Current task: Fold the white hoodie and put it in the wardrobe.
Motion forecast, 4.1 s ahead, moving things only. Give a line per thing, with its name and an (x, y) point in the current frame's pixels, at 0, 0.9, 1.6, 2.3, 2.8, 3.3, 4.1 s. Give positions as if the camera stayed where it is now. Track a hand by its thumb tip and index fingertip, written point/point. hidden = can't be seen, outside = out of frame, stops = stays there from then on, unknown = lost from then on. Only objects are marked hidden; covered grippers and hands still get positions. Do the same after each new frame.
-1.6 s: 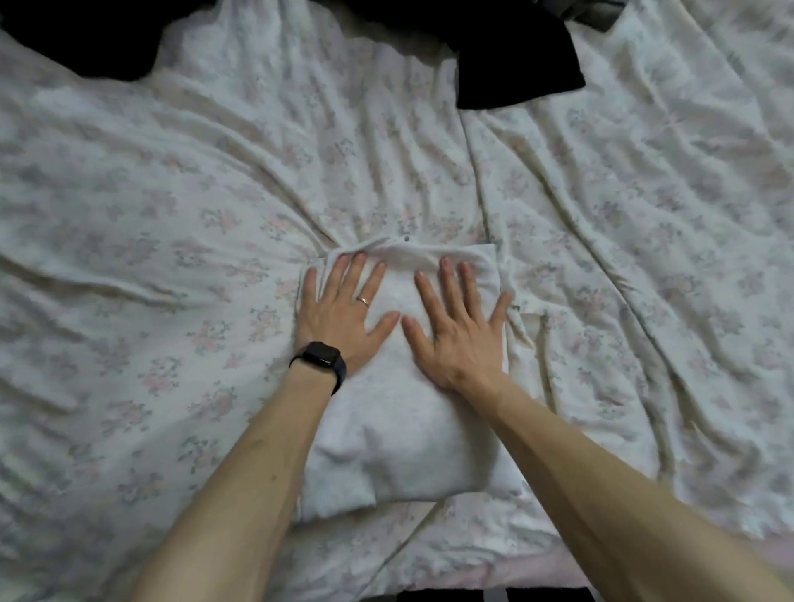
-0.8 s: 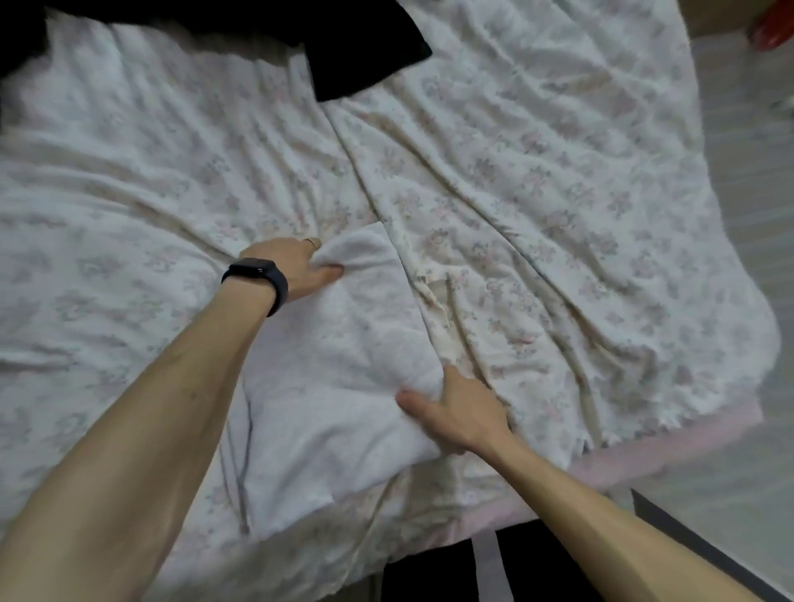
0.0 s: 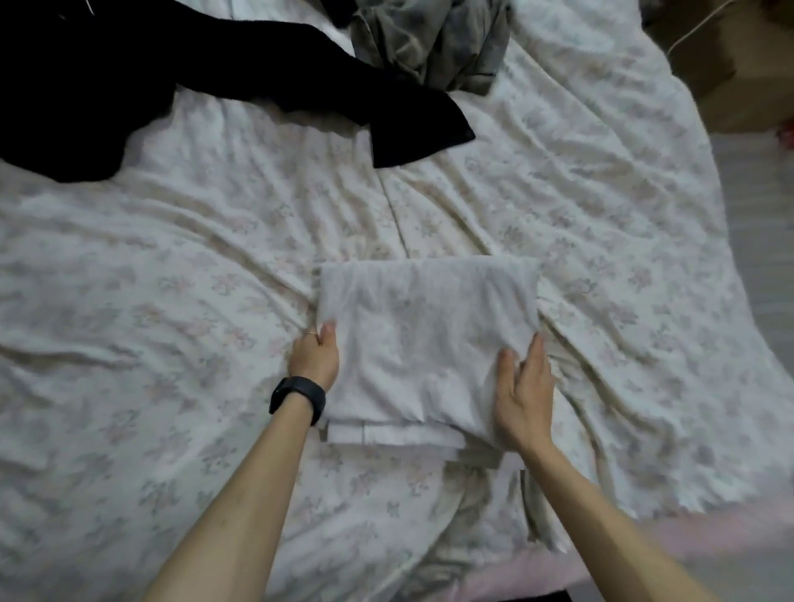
left hand: (325, 318)/(321, 330) (324, 350)/(308, 326) unknown
right hand: (507, 349)/(534, 334) (524, 353)/(532, 323) unknown

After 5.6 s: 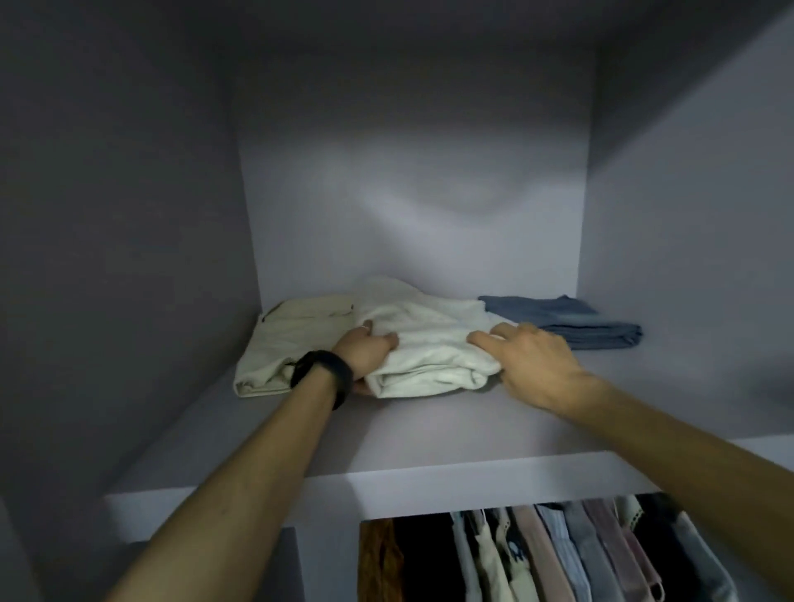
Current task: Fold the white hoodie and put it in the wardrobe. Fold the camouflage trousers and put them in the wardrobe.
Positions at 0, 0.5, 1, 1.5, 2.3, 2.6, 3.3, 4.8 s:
white hoodie: (428, 338) (457, 329) (446, 333) (432, 321) (432, 349) (439, 341) (447, 323) hidden
left hand: (395, 338)/(367, 326) (351, 372)/(345, 343) (324, 370)/(322, 343) (433, 365)/(418, 338) (424, 320)/(410, 305) (424, 316)/(412, 303) (454, 380)/(433, 346) unknown
right hand: (504, 365)/(468, 333) (388, 416)/(366, 329) (383, 390)/(359, 350) (428, 365)/(432, 327) (427, 311)/(435, 301) (439, 318)/(443, 313) (483, 387)/(484, 336) unknown

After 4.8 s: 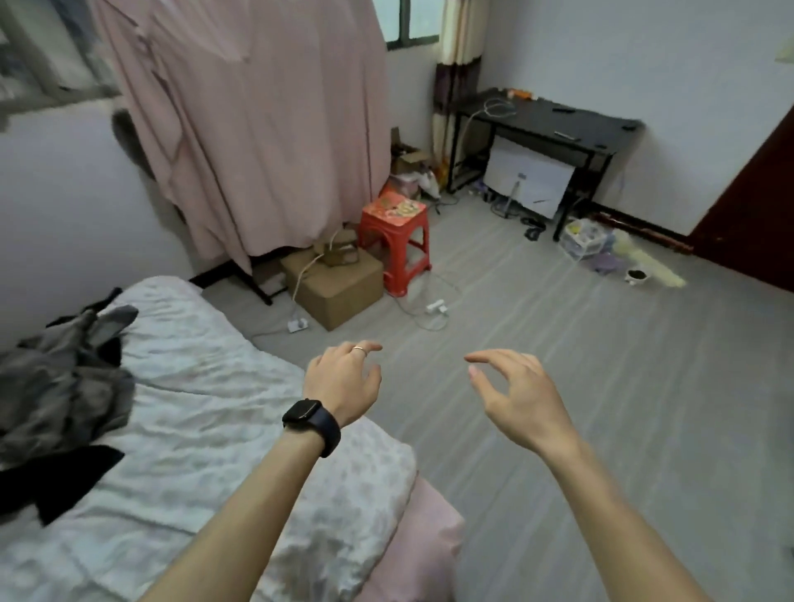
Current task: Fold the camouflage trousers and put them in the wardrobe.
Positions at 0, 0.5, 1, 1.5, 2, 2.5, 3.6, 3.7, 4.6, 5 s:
camouflage trousers: (56, 387) (56, 387) (56, 387) (56, 387) (56, 387) (56, 387) (23, 289) (44, 270) (206, 151) (289, 150)
left hand: (372, 362)/(375, 344) (294, 315)/(285, 310) (252, 302)/(237, 302) (134, 306)/(119, 309) (110, 358)/(99, 366) (122, 407)/(104, 420) outside outside (236, 106)/(235, 105) (340, 112)/(313, 139)
right hand: (468, 369)/(461, 363) (371, 279)/(359, 275) (311, 239)/(291, 239) (203, 246)/(182, 244) (112, 305)/(97, 307) (83, 359)/(67, 369) (55, 254)/(50, 257) (38, 205)/(33, 209) (165, 26)/(140, 2) (249, 7)/outside

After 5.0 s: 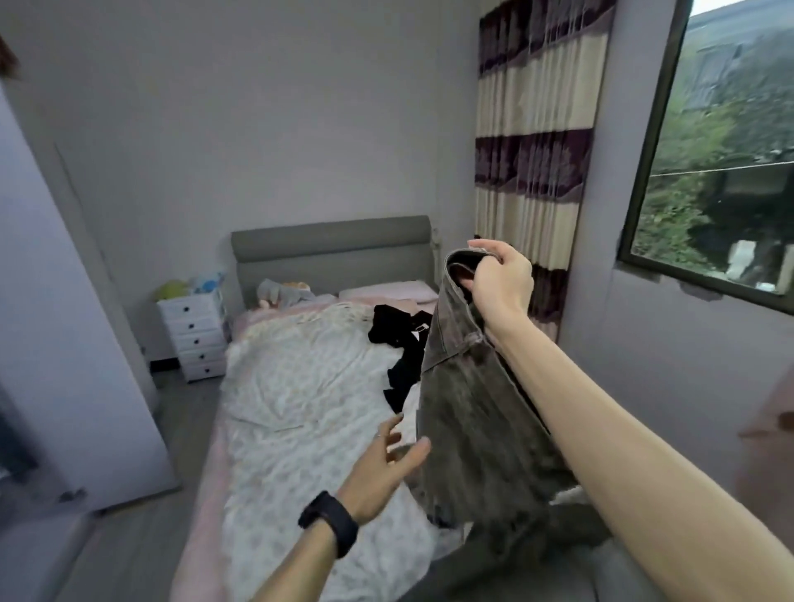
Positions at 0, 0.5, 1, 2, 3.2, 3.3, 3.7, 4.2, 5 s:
camouflage trousers: (484, 434) (491, 513) (449, 549) (397, 583) (324, 401) (324, 398) (317, 405) (325, 470) (325, 470)
left hand: (432, 441)/(412, 416) (483, 598)/(439, 482) (335, 417)/(323, 435) (233, 448)/(217, 452) (246, 312)/(237, 326) (248, 312)/(236, 329) (267, 328)/(254, 325) (313, 409)/(310, 400) (358, 467)/(350, 467)
right hand: (488, 277)/(468, 249) (521, 336)/(502, 298) (584, 465)/(564, 428) (482, 419)/(486, 416) (347, 314)/(352, 311) (345, 316)/(351, 314) (335, 321)/(336, 312) (318, 409)/(320, 405) (388, 456)/(395, 450)

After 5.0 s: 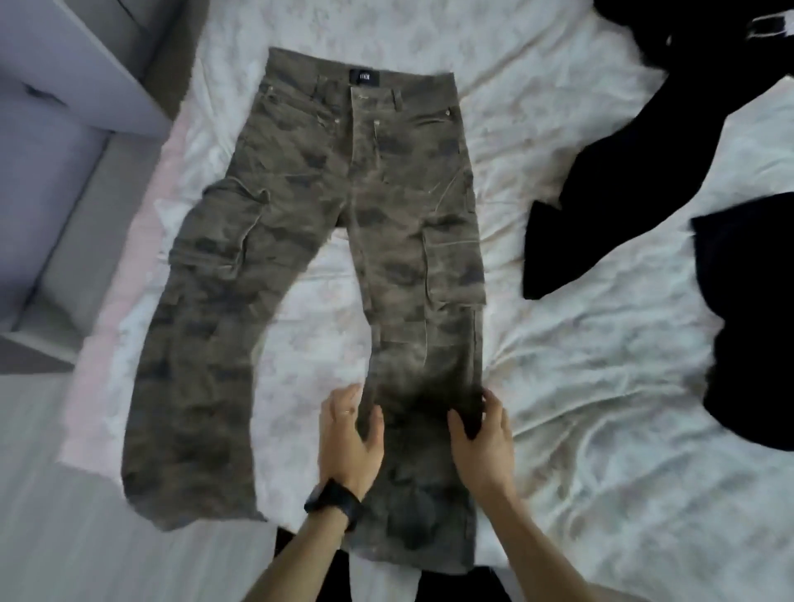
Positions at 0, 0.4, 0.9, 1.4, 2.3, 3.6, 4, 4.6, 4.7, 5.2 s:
camouflage trousers: (360, 267) (366, 272) (380, 288) (403, 284) (288, 273) (318, 256) (328, 274) (278, 321) (274, 327) (266, 326)
left hand: (380, 410)/(366, 390) (381, 521)/(362, 514) outside outside/(448, 585) outside (133, 555)/(142, 560) (130, 588)/(130, 597) outside outside outside
right hand: (454, 415)/(479, 393) (452, 521)/(461, 508) outside (474, 506)/(489, 487) (344, 531)/(358, 546) (228, 564)/(247, 564) (229, 569)/(244, 549) outside outside outside

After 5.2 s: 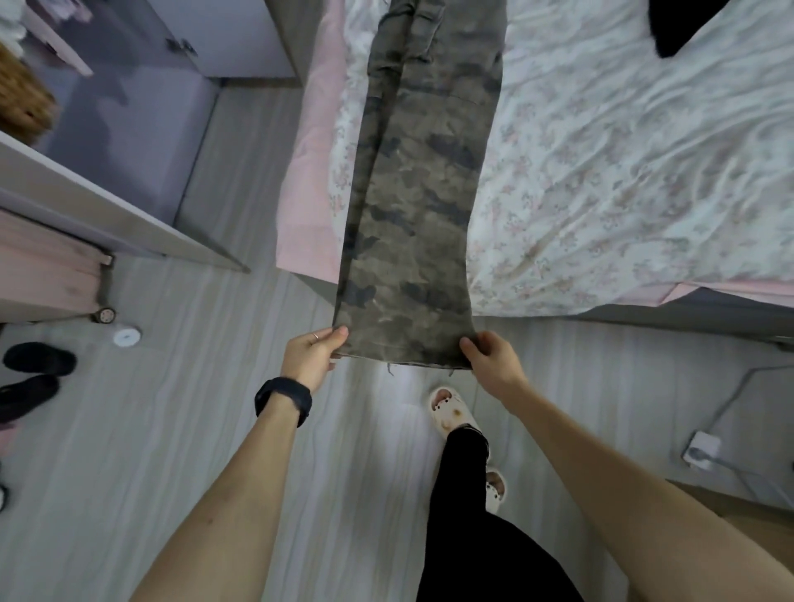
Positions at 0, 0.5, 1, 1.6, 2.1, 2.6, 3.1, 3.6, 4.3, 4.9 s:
camouflage trousers: (422, 137) (434, 133) (424, 92) (422, 70) (406, 65) (422, 60) (425, 53) (432, 37) (435, 43) (433, 66)
left hand: (347, 327)/(346, 326) (352, 358)/(348, 353) (392, 133)/(377, 131) (396, 95)/(388, 113) (370, 89)/(362, 87) outside outside outside outside (423, 39)/(423, 21)
right hand: (464, 339)/(467, 345) (473, 356)/(480, 359) (408, 72)/(430, 82) (394, 29)/(404, 42) (393, 13)/(415, 40) outside outside (480, 25)/(471, 44) (474, 14)/(480, 32) (479, 27)/(478, 49)

